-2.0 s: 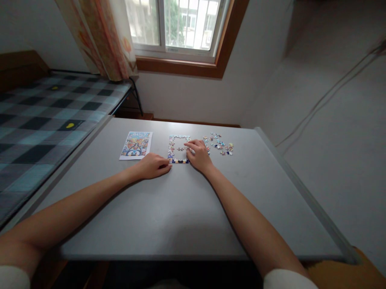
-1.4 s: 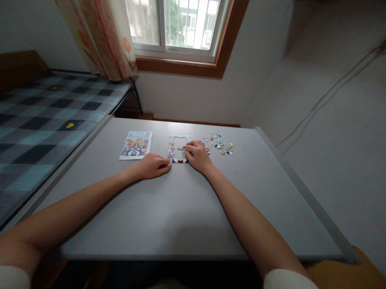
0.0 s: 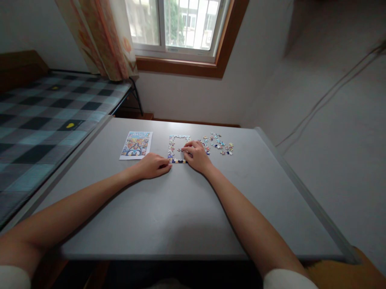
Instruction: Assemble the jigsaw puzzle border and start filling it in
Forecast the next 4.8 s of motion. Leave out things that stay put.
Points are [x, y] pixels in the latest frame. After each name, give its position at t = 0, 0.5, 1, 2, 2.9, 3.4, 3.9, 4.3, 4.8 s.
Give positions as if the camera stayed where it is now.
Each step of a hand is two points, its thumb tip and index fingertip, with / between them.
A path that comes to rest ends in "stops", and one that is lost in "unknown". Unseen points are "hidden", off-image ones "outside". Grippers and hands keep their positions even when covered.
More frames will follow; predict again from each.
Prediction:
right hand: [185, 152]/[180, 151] [185, 152]/[180, 151] [185, 152]/[181, 150] [184, 153]/[180, 153] [182, 154]/[178, 152] [181, 154]/[178, 152] [188, 148]/[183, 143] [181, 154]/[178, 151] [181, 154]/[178, 151]

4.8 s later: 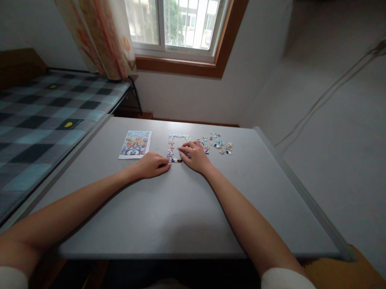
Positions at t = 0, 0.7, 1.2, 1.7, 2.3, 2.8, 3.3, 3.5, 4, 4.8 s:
right hand: [180, 154]/[177, 150] [194, 144]/[188, 143] [194, 144]/[188, 143] [221, 133]/[216, 128] [228, 140]/[224, 137] [221, 143]/[221, 140] [221, 144]/[220, 142] stops

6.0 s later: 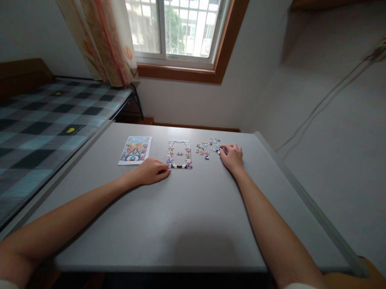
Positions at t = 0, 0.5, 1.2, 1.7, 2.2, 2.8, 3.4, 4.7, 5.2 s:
pale blue jigsaw piece: hidden hidden [213, 150] [213, 151] [213, 151] [206, 152] [207, 153] [194, 160] [195, 163]
left hand: [170, 171]/[160, 175] [170, 171]/[160, 175] [169, 171]/[160, 175] [169, 171]/[161, 175] [169, 171]/[160, 175] [171, 170]/[176, 163] [170, 170]/[173, 167] [172, 170]/[178, 161] [171, 168]/[176, 161]
right hand: [222, 150]/[220, 148] [213, 152]/[213, 150] [212, 152]/[212, 151] [213, 152]/[214, 152] [212, 153]/[212, 153] [206, 150]/[205, 147] [206, 151]/[205, 146] [194, 159]/[193, 159] [180, 159]/[180, 158]

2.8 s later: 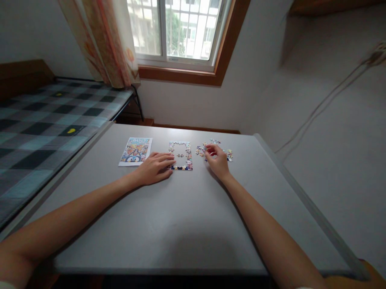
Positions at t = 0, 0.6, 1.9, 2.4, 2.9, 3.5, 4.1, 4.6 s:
multicolored jigsaw piece: [180, 156] [180, 156] [179, 160] [180, 160] [187, 153] [206, 153] hidden hidden
pale blue jigsaw piece: [206, 153] [207, 154] [195, 162] [196, 164] stops
right hand: [206, 152]/[205, 149] [206, 153]/[205, 148] [194, 160]/[193, 161] [180, 161]/[181, 159] [189, 155]/[189, 153] [206, 154]/[206, 154] [197, 167]/[195, 165] [198, 166]/[197, 164]

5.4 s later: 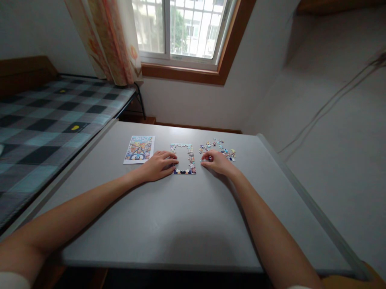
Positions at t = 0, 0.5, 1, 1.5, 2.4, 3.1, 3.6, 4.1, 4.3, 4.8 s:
pale blue jigsaw piece: [202, 162] [198, 156] [197, 153] [193, 156] [193, 155] [193, 155] [193, 155] [192, 154] [189, 157] [189, 153]
right hand: [202, 164]/[202, 162] [199, 159]/[195, 154] [196, 153]/[196, 150] [194, 154]/[196, 153] [193, 154]/[195, 154] [193, 155]/[195, 154] [193, 155]/[194, 154] [192, 155]/[192, 154] [190, 157]/[189, 156] [190, 151]/[189, 151]

